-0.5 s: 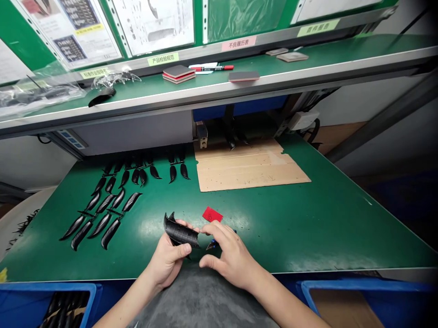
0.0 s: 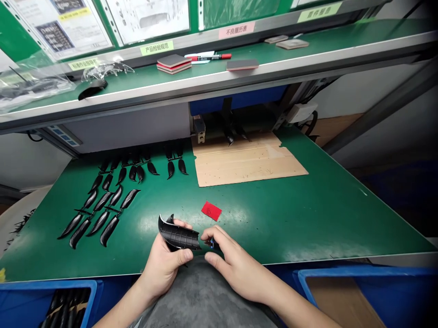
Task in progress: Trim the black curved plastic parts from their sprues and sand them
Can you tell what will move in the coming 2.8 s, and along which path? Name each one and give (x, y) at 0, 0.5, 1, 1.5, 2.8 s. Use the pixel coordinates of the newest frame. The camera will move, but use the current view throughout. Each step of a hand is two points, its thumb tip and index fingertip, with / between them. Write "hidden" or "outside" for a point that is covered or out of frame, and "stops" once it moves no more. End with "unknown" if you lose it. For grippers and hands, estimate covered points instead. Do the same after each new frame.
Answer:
black curved plastic part: (179, 236) (184, 239) (188, 239) (191, 233) (183, 220)
black curved plastic part: (171, 220) (174, 223) (178, 222) (177, 218) (195, 238)
left hand: (190, 250)/(181, 224) (196, 256)/(184, 227) (201, 253)/(191, 230) (199, 246)/(186, 223) (193, 229)/(179, 211)
right hand: (206, 254)/(204, 245) (204, 261)/(202, 237) (203, 251)/(211, 249) (213, 244)/(205, 236) (197, 239)/(204, 238)

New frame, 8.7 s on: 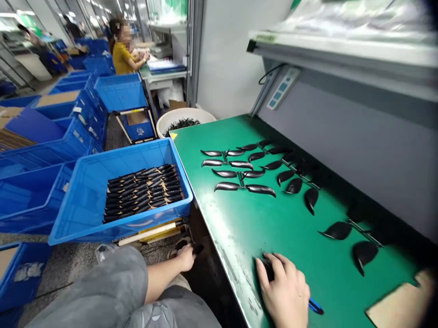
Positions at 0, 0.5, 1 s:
black curved plastic part: hidden (161, 262) (80, 281)
brown cardboard sheet: hidden (184, 267) outside
right hand: (259, 260)/(266, 255) (265, 271)/(270, 263) (261, 278)/(271, 268)

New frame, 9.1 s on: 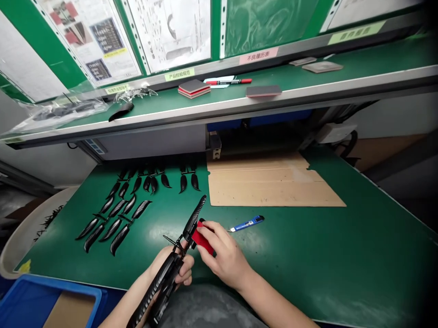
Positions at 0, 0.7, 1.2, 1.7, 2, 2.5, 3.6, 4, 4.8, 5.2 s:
red sanding pad: (202, 238) (205, 243) (207, 247) (202, 252) (203, 249) (218, 231) (209, 247) (209, 244) (208, 240) (208, 240)
black plastic sprue with curved parts: (179, 248) (179, 250) (179, 247) (180, 245) (179, 246) (181, 250) (168, 247) (191, 265) (165, 236) (164, 240)
bunch of black curved plastic parts: hidden hidden hidden hidden hidden hidden hidden hidden (215, 207) (186, 233)
left hand: (186, 239)/(182, 269) (187, 243)/(181, 270) (188, 240)/(189, 262) (188, 238)/(192, 262) (188, 239)/(184, 270) (189, 243)/(200, 251) (176, 231)/(184, 223) (197, 256)/(200, 234) (164, 225)/(153, 236) (165, 238)/(170, 241)
right hand: (205, 249)/(199, 232) (202, 259)/(193, 244) (214, 247)/(210, 230) (210, 245)/(204, 242) (200, 250)/(203, 242) (212, 229)/(211, 227) (210, 264)/(205, 235) (203, 255)/(201, 239) (202, 214)/(205, 214) (185, 238)/(184, 225)

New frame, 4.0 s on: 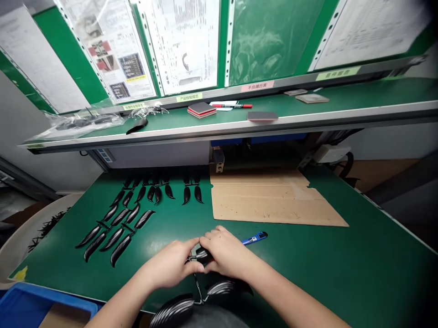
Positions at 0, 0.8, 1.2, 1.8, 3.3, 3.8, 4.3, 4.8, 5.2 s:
blue utility knife: (253, 239) (253, 239) (253, 239) (253, 239) hidden hidden hidden (241, 245) (218, 245)
black plastic sprue with curved parts: (196, 273) (174, 243) (172, 248) (154, 242) (167, 245) (67, 222) hidden hidden hidden
bunch of black curved plastic parts: hidden (219, 219) (189, 243) hidden hidden hidden (181, 259) (185, 275) (181, 271)
left hand: (202, 266)/(204, 245) (170, 233)/(158, 244) (169, 248)/(173, 251) (148, 241)/(144, 252) (171, 241)/(178, 241) (92, 215)/(99, 215) (177, 249)/(187, 253) (186, 261)/(197, 256) (188, 260)/(195, 273)
right hand: (207, 267)/(205, 251) (206, 225)/(209, 225) (189, 249)/(188, 236) unknown

